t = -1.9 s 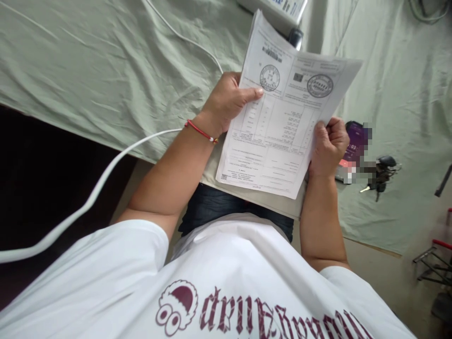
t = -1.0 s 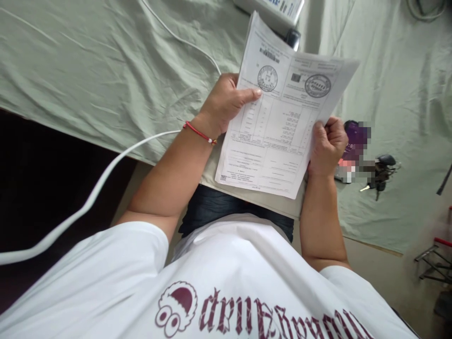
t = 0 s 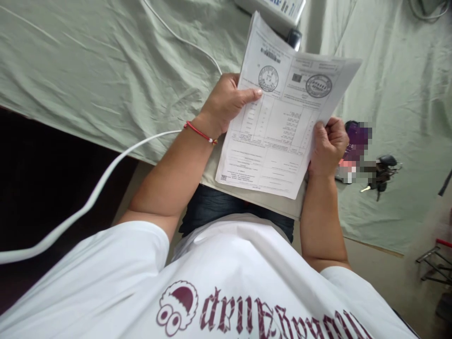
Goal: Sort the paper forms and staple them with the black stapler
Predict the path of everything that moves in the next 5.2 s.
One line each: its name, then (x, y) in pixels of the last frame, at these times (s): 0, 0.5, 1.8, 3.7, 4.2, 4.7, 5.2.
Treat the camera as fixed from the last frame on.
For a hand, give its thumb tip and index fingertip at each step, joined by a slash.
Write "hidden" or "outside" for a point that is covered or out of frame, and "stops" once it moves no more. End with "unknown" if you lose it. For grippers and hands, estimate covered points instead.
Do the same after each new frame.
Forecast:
left hand: (263, 95)/(267, 89) (264, 96)/(268, 88) (261, 77)/(266, 88) (255, 67)/(264, 82) (261, 79)/(264, 81) (272, 84)/(266, 79) (249, 61)/(258, 73)
right hand: (324, 118)/(312, 119) (324, 118)/(317, 117) (320, 120)/(327, 117) (348, 123)/(352, 126) (337, 121)/(336, 127) (318, 123)/(324, 124) (340, 124)/(342, 132)

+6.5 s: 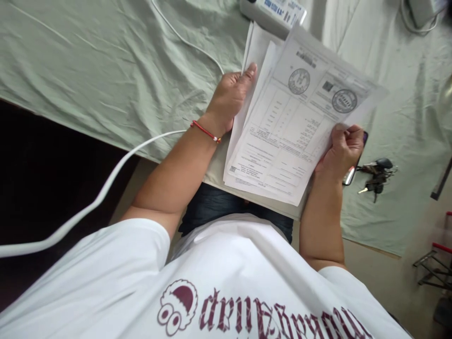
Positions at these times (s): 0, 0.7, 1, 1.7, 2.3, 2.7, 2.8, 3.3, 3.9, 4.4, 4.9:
stack of printed paper forms: (290, 120) (294, 116) (293, 114) (283, 119) (286, 120) (286, 120) (286, 120) (288, 111) (294, 105) (306, 100) (369, 68)
left hand: (255, 64)/(245, 90) (265, 74)/(274, 88) (261, 70)/(274, 85) (259, 60)/(264, 89) (274, 89)/(279, 84) (275, 97)/(279, 92) (275, 96)/(280, 89) (263, 75)/(271, 73) (275, 87)/(279, 79) (278, 109)/(277, 100) (304, 98)/(289, 90)
right hand: (339, 124)/(343, 130) (344, 124)/(344, 128) (349, 123)/(348, 131) (330, 120)/(331, 126) (335, 119)/(333, 124) (337, 118)/(331, 124) (338, 118)/(335, 120) (325, 123)/(324, 117) (319, 128)/(318, 122) (319, 128)/(319, 124) (352, 132)/(365, 116)

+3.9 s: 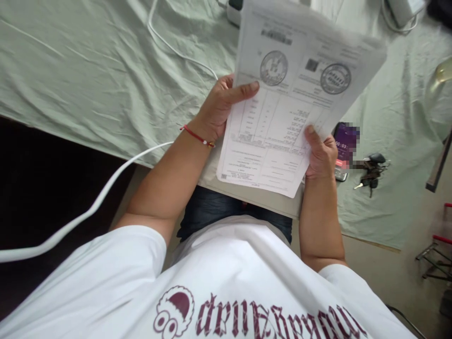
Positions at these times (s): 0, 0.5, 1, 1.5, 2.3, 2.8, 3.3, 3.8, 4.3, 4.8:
stack of printed paper forms: (284, 105) (296, 100) (349, 68) (362, 85) (286, 182) (276, 182) (274, 186) (272, 192) (268, 191) (264, 197)
left hand: (263, 90)/(267, 82) (269, 111)/(268, 102) (290, 99)/(277, 91) (271, 149)/(273, 127) (261, 182)/(267, 178) (250, 162)/(259, 152) (248, 160)/(259, 154) (260, 158)/(264, 153) (253, 155)/(262, 152) (250, 151)/(260, 155)
right hand: (310, 126)/(309, 121) (310, 127)/(310, 123) (340, 129)/(352, 113) (323, 157)/(338, 132) (306, 189)/(301, 175) (297, 191)/(291, 176) (315, 181)/(308, 165) (317, 154)/(337, 127) (273, 136)/(261, 128) (276, 142)/(265, 136)

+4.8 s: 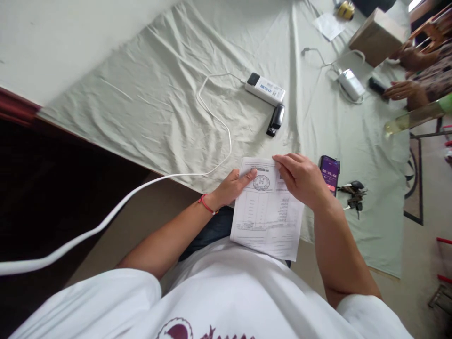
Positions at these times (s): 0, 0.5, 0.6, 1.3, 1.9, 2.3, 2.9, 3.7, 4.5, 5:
stack of printed paper forms: (268, 207) (268, 207) (269, 206) (273, 206) (274, 204) (276, 202) (271, 201) stops
left hand: (259, 169)/(265, 174) (259, 172)/(264, 175) (257, 170)/(263, 176) (254, 167)/(258, 171) (263, 176)/(264, 172) (261, 158)/(262, 162) (258, 154)/(254, 161) stops
right hand: (278, 164)/(270, 160) (275, 163)/(269, 162) (285, 162)/(281, 168) (305, 187)/(295, 184) (296, 189)/(289, 182) (297, 183)/(292, 182) (305, 174)/(300, 176) (311, 166)/(314, 154) (303, 169)/(300, 176) (307, 164)/(298, 163)

